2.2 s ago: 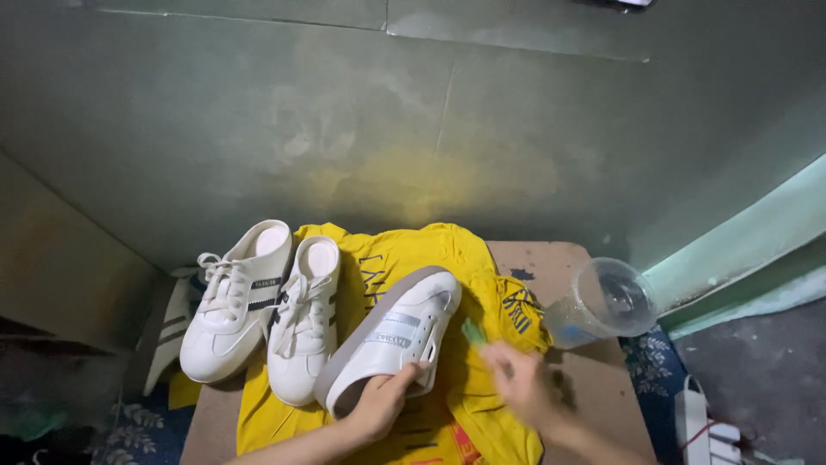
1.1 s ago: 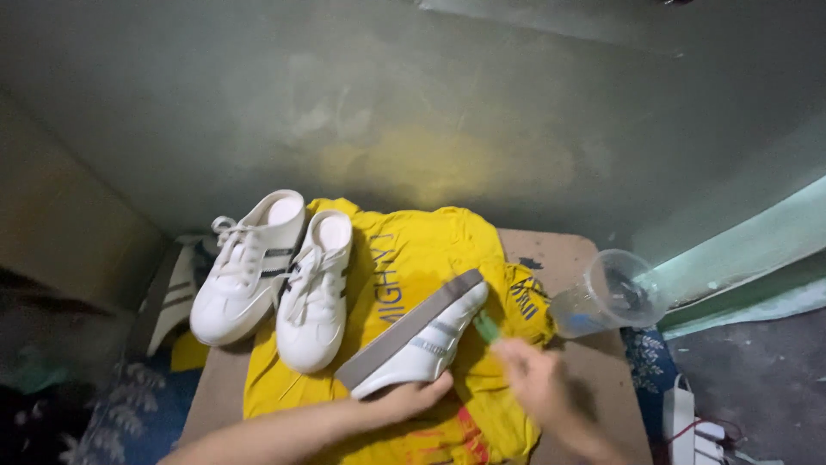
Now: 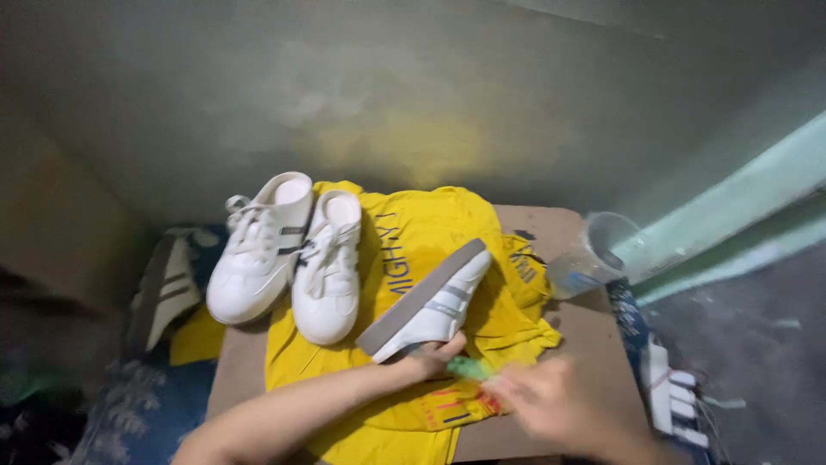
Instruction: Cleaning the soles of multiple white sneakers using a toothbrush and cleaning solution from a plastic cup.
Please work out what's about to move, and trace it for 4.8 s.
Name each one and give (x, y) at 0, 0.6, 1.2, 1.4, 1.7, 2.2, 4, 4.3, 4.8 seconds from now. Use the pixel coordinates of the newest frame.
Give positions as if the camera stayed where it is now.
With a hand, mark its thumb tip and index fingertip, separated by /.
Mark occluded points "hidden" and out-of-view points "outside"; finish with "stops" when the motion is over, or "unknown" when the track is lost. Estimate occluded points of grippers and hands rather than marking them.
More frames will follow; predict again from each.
green toothbrush with black head: (467, 369) (606, 252) (596, 250) (622, 246) (691, 251) (704, 271) (448, 337) (445, 332) (440, 299)
left hand: (463, 338)/(458, 341) (466, 334)/(456, 317) (467, 334)/(458, 313) (467, 331)/(456, 308) (467, 332)/(458, 313) (468, 331)/(458, 311) (470, 330)/(462, 321) (463, 349)/(461, 355) (456, 342)/(468, 309)
right hand: (492, 388)/(496, 391) (621, 254)/(636, 258) (604, 256)/(617, 258) (637, 251)/(644, 251) (721, 267)/(725, 256) (711, 306)/(705, 301) (463, 361)/(458, 350) (465, 346)/(455, 333) (459, 308)/(457, 298)

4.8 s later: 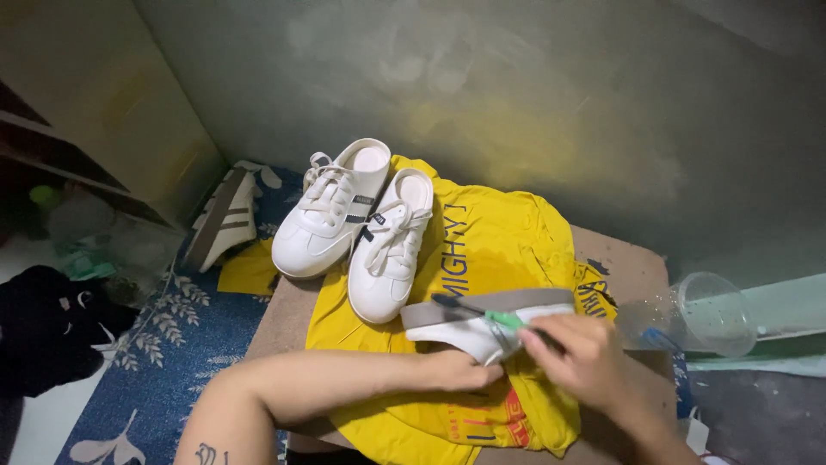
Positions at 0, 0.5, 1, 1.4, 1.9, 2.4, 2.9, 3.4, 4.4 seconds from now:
white laceless sneaker with blue and grey stripes: (483, 325) (510, 343) (512, 342) (513, 336) (517, 319) (517, 346) (524, 361) (516, 335) (525, 277)
green toothbrush with black head: (505, 319) (553, 315) (553, 307) (590, 310) outside (704, 323) (815, 360) (754, 364) (567, 308)
left hand: (503, 365)/(523, 333) (478, 377)/(502, 379) (471, 370)/(476, 376) (481, 380)/(491, 382) (482, 361)/(496, 342) (521, 399)/(543, 384) (537, 422)/(568, 387) (533, 402)/(542, 349) (511, 246)/(533, 247)
right hand: (524, 336)/(523, 324) (568, 360)/(559, 325) (568, 345)/(562, 315) (597, 352)/(590, 322) outside (720, 333)/(712, 327) outside (788, 412)/(770, 394) (578, 336)/(573, 319)

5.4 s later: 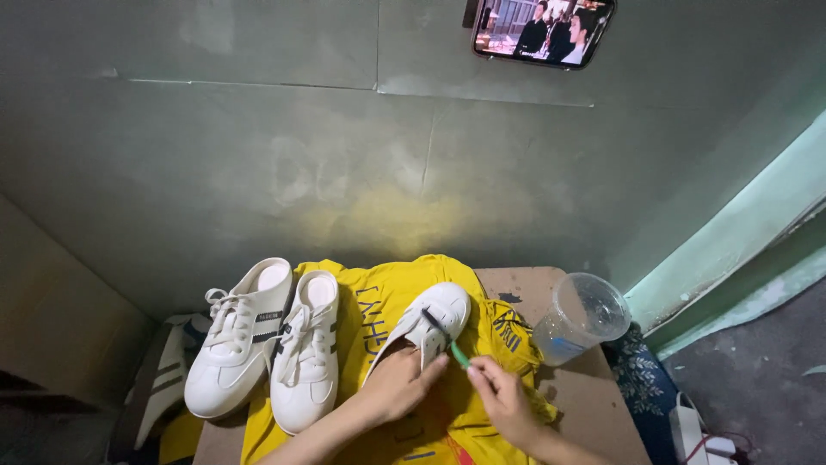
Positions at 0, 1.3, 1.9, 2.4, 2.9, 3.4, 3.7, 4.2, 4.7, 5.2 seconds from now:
white laceless sneaker with blue and grey stripes: (417, 338) (417, 356) (415, 357) (413, 356) (415, 355) (410, 354) (414, 350) (410, 346) (408, 350) (405, 354)
green toothbrush with black head: (458, 353) (482, 324) (450, 364) (471, 333) (480, 325) (480, 327) (481, 328) (474, 330) (450, 364) (435, 398)
left hand: (449, 362)/(427, 367) (411, 369)/(422, 353) (397, 376)/(411, 354) (395, 376)/(406, 363) (399, 375)/(411, 356) (393, 373)/(405, 355) (398, 374)/(399, 372) (390, 339)/(411, 337) (383, 330)/(412, 336) (381, 333)/(407, 329)
right hand: (473, 368)/(463, 376) (488, 357)/(482, 327) (471, 376)/(460, 345) (482, 359)/(475, 333) (484, 359)/(477, 331) (480, 360)/(474, 341) (487, 358)/(481, 335) (471, 364)/(464, 339) (464, 381)/(454, 362) (455, 405)/(442, 378)

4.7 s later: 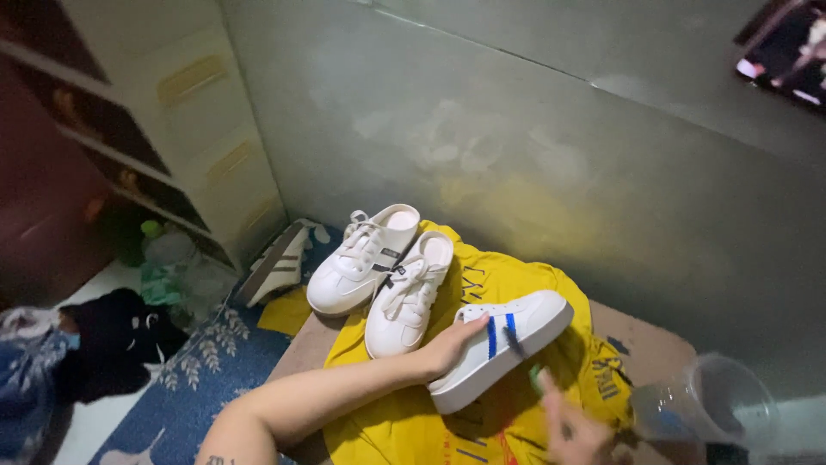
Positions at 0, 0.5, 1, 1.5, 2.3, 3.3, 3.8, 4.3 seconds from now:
green toothbrush with black head: (537, 377) (512, 401) (553, 375) (543, 379) (556, 370) (523, 387) (524, 378) (547, 366)
right hand: (545, 401)/(542, 379) (529, 418)/(527, 386) (550, 410)/(545, 385) (543, 410)/(544, 415) (551, 403)/(549, 373) (540, 410)/(538, 380) (548, 401)/(543, 369) (553, 398)/(554, 368)

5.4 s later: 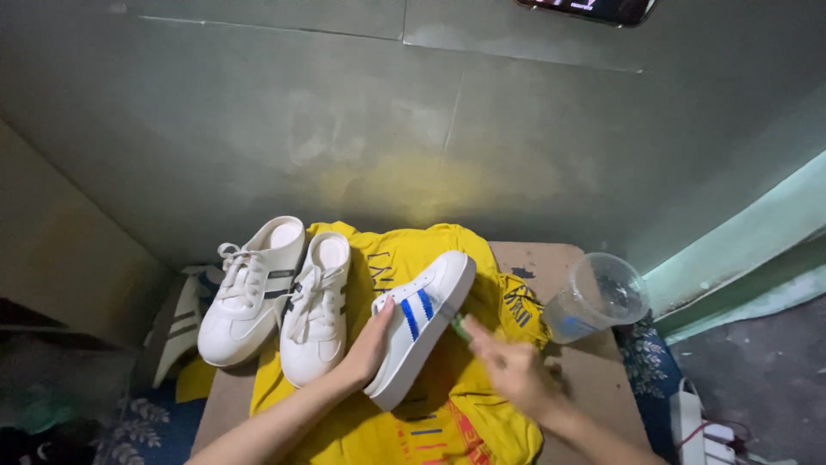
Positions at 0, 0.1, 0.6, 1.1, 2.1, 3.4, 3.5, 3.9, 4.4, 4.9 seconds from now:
green toothbrush with black head: (460, 327) (452, 337) (447, 340) (470, 318) (482, 306) (461, 332) (487, 302) (475, 316) (673, 321) (613, 290)
left hand: (393, 300)/(427, 305) (391, 301)/(425, 306) (391, 300)/(423, 305) (416, 318)/(432, 305) stops
right hand: (479, 350)/(470, 322) (471, 358)/(460, 331) (473, 358)/(458, 327) (484, 341)/(476, 315) (484, 339)/(472, 312) (477, 346)/(468, 319) (488, 331)/(481, 303) (482, 340)/(480, 308) (689, 366)/(687, 323) (624, 293)/(629, 291)

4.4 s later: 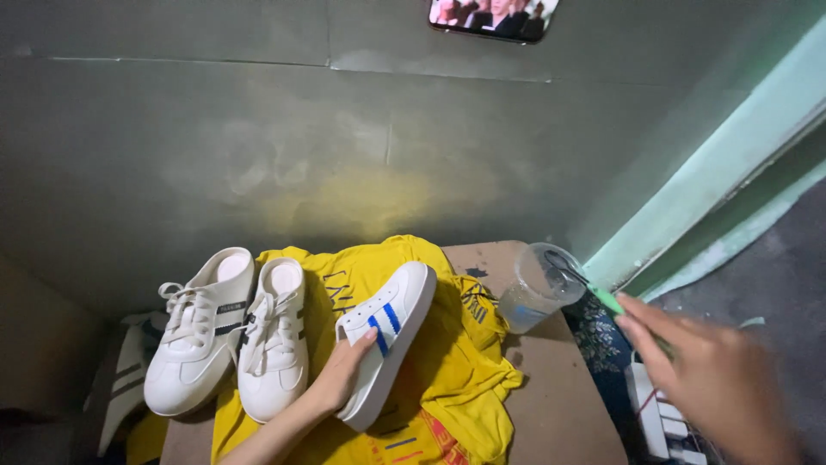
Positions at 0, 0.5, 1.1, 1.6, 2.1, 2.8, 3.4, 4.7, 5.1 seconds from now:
green toothbrush with black head: (605, 298) (553, 278) (555, 282) (611, 289) (668, 311) (427, 339) (414, 381) (421, 370) (439, 345)
left hand: (373, 330)/(382, 313) (377, 330)/(385, 315) (373, 321)/(374, 303) (437, 382)/(429, 388) (435, 389)/(430, 373) (418, 371)/(413, 358) (423, 388)/(413, 363) (421, 383)/(408, 362) (418, 384)/(403, 359)
right hand: (624, 337)/(616, 298) (562, 279)/(567, 277) (569, 284)/(583, 292) (651, 329)/(637, 297) (686, 354)/(689, 332) (453, 358)/(441, 336) (443, 390)/(427, 372) (449, 376)/(438, 354) (443, 374)/(445, 377)

